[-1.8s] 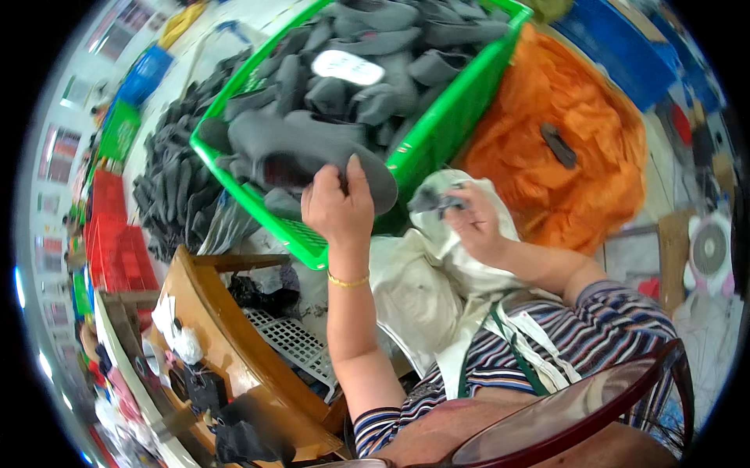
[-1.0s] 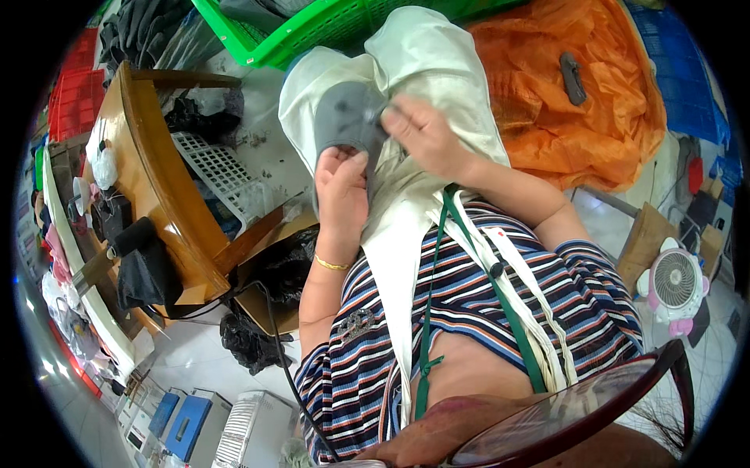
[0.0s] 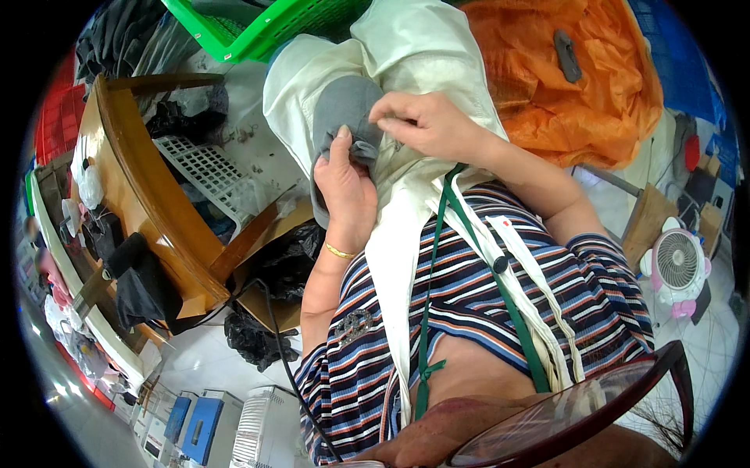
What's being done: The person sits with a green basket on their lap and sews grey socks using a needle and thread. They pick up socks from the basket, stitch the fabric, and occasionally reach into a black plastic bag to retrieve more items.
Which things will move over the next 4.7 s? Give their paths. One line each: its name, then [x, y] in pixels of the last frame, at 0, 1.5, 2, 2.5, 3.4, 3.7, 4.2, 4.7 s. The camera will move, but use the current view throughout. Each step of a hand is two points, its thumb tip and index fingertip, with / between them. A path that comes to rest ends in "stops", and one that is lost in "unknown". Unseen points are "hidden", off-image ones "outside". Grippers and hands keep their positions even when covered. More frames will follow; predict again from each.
grey fabric shoe: [345, 131] [345, 134] [348, 136] [313, 102] [370, 103] stops
small grey fabric bow: [350, 147] [353, 154] [357, 145] [368, 110] [385, 129] [383, 130] stops
sewing needle with thread: [370, 121] [363, 130] [361, 124] [405, 92] [475, 56] [406, 130] [396, 136] [398, 137]
left hand: [341, 130]/[347, 123] [343, 134]/[348, 135] [369, 134]/[372, 126] [375, 122]/[368, 131] [394, 136]/[388, 133] [379, 135]/[391, 131] stops
right hand: [385, 124]/[376, 119] [374, 136]/[371, 130] [377, 129]/[372, 120] [416, 62]/[407, 77] [499, 47]/[492, 46] [421, 133]/[412, 133] [416, 143]/[405, 139] [418, 144]/[407, 139]

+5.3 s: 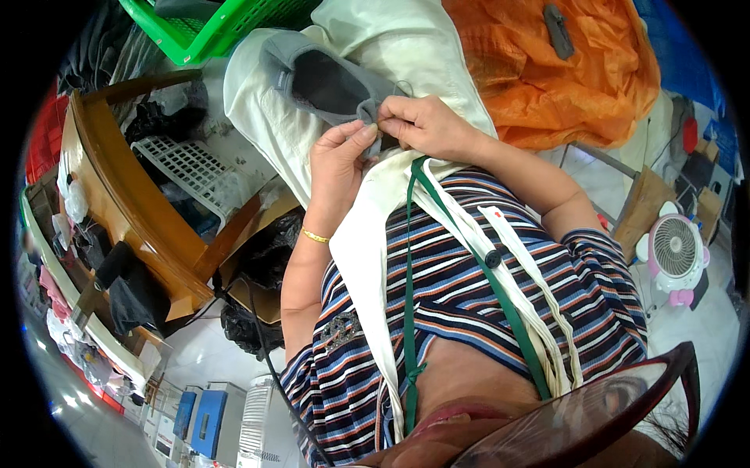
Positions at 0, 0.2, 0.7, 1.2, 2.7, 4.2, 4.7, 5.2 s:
grey fabric shoe: [335, 87] [335, 87] [337, 85] [335, 86] [343, 80] [351, 91] stops
small grey fabric bow: [370, 121] [371, 119] [371, 120] [373, 121] [343, 149] [366, 153] stops
sewing needle with thread: [379, 124] [379, 122] [381, 124] hidden hidden [364, 144] [362, 142] hidden
left hand: [364, 130]/[363, 125] [368, 128]/[365, 122] [368, 129]/[365, 124] [370, 130]/[369, 125] [352, 148]/[354, 137] [357, 160]/[356, 155] stops
right hand: [384, 128]/[385, 127] [385, 128]/[388, 127] [391, 128]/[385, 126] [386, 132]/[381, 117] [365, 166]/[373, 160] [382, 148]/[372, 143] [378, 145]/[370, 139] [360, 138]/[362, 126]

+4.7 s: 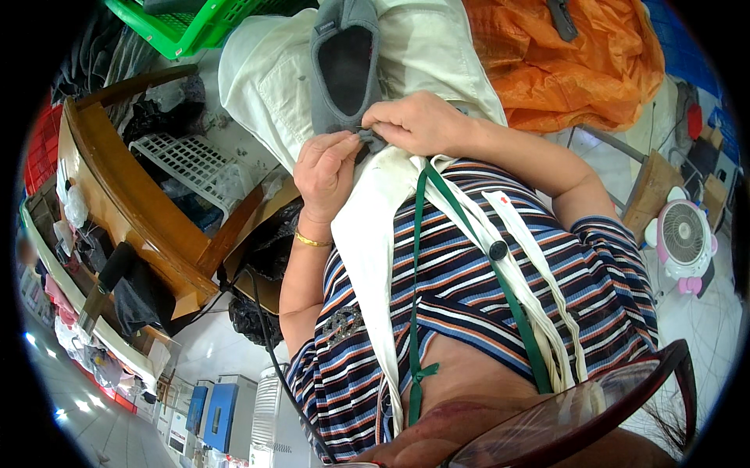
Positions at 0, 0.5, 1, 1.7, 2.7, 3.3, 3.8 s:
small grey fabric bow: [366, 138] [363, 139] [363, 138] [354, 139] [358, 129] stops
sewing needle with thread: [361, 128] hidden hidden hidden [353, 104] [362, 127] [358, 124]
left hand: [357, 145]/[354, 141] [358, 142]/[357, 137] [354, 144]/[355, 139] [346, 140]/[346, 129] [348, 137]/[342, 123] [347, 139]/[343, 131] [347, 139]/[345, 131]
right hand: [378, 129]/[369, 123] [359, 123]/[361, 111] [347, 123]/[348, 117] [329, 120]/[334, 114] [367, 108]/[363, 108] [380, 131]/[370, 125] [370, 131]/[371, 125]

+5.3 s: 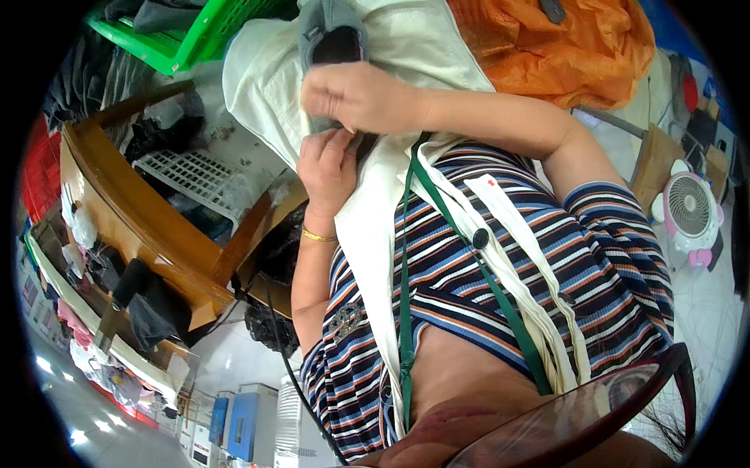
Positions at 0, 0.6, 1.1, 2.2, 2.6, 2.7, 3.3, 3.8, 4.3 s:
grey fabric shoe: [333, 56] [334, 77] stops
small grey fabric bow: [356, 139] [356, 130] [354, 132] [354, 138] [356, 142] [353, 141] [340, 140] stops
sewing needle with thread: hidden [335, 59] [351, 111] [343, 106] [348, 99] [343, 99] [342, 94] [341, 90] [351, 128]
left hand: [348, 142]/[350, 130] [347, 143]/[346, 129] [347, 144]/[343, 132] [351, 147]/[346, 136] [351, 153]/[345, 142] [350, 153]/[343, 142] [340, 149]/[334, 140] stops
right hand: [305, 104]/[317, 108] [345, 57]/[346, 75] [375, 140]/[369, 122] [364, 128]/[362, 118] [365, 124]/[366, 114] [365, 125]/[362, 115] [360, 132]/[348, 128] [358, 117]/[353, 107] [370, 131]/[367, 128]

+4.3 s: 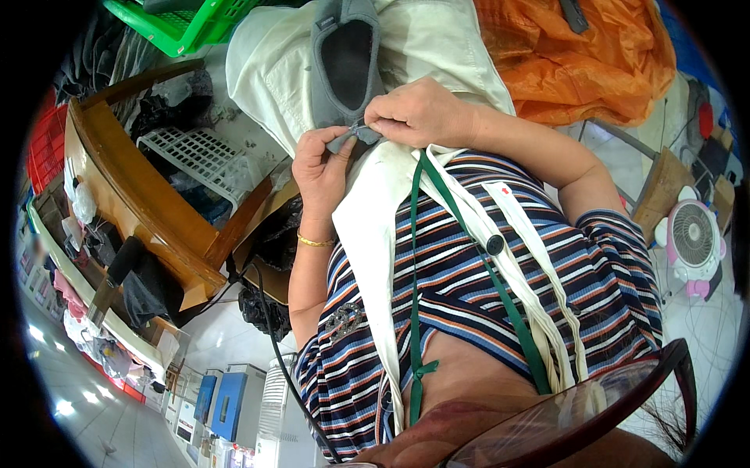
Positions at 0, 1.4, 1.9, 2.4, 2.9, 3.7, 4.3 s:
right hand: [381, 126]/[379, 123] [381, 125]/[377, 122] [376, 119]/[375, 112] [379, 118]/[379, 112] [399, 133]/[402, 128] [387, 129]/[384, 124] [378, 123]/[373, 120]

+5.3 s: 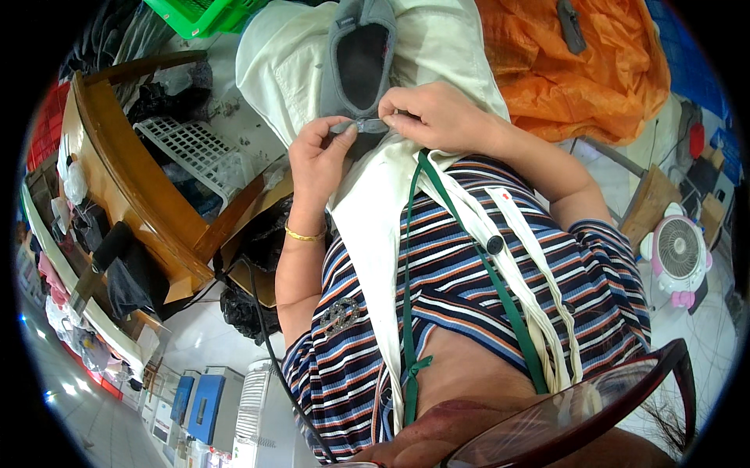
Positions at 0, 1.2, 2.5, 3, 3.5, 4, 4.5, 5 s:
small grey fabric bow: [357, 125] [359, 119] [367, 112] [368, 119] [363, 122] [367, 132] [365, 121] [364, 126]
sewing needle with thread: [380, 119] [370, 119] [375, 116] [373, 124] [371, 117] [372, 99] [369, 114] [421, 15]
left hand: [350, 131]/[347, 124] [352, 121]/[354, 124] [361, 129]/[364, 118] [361, 124]/[361, 116] [351, 127]/[348, 122] [354, 140]/[356, 131] [355, 128]/[347, 117] [351, 133]/[349, 125]
right hand: [394, 123]/[390, 117] [386, 125]/[381, 122] [381, 116]/[380, 120] [380, 129]/[380, 131] [387, 127]/[384, 131] [381, 101]/[380, 106] [386, 114]/[385, 110] [427, 32]/[413, 21]

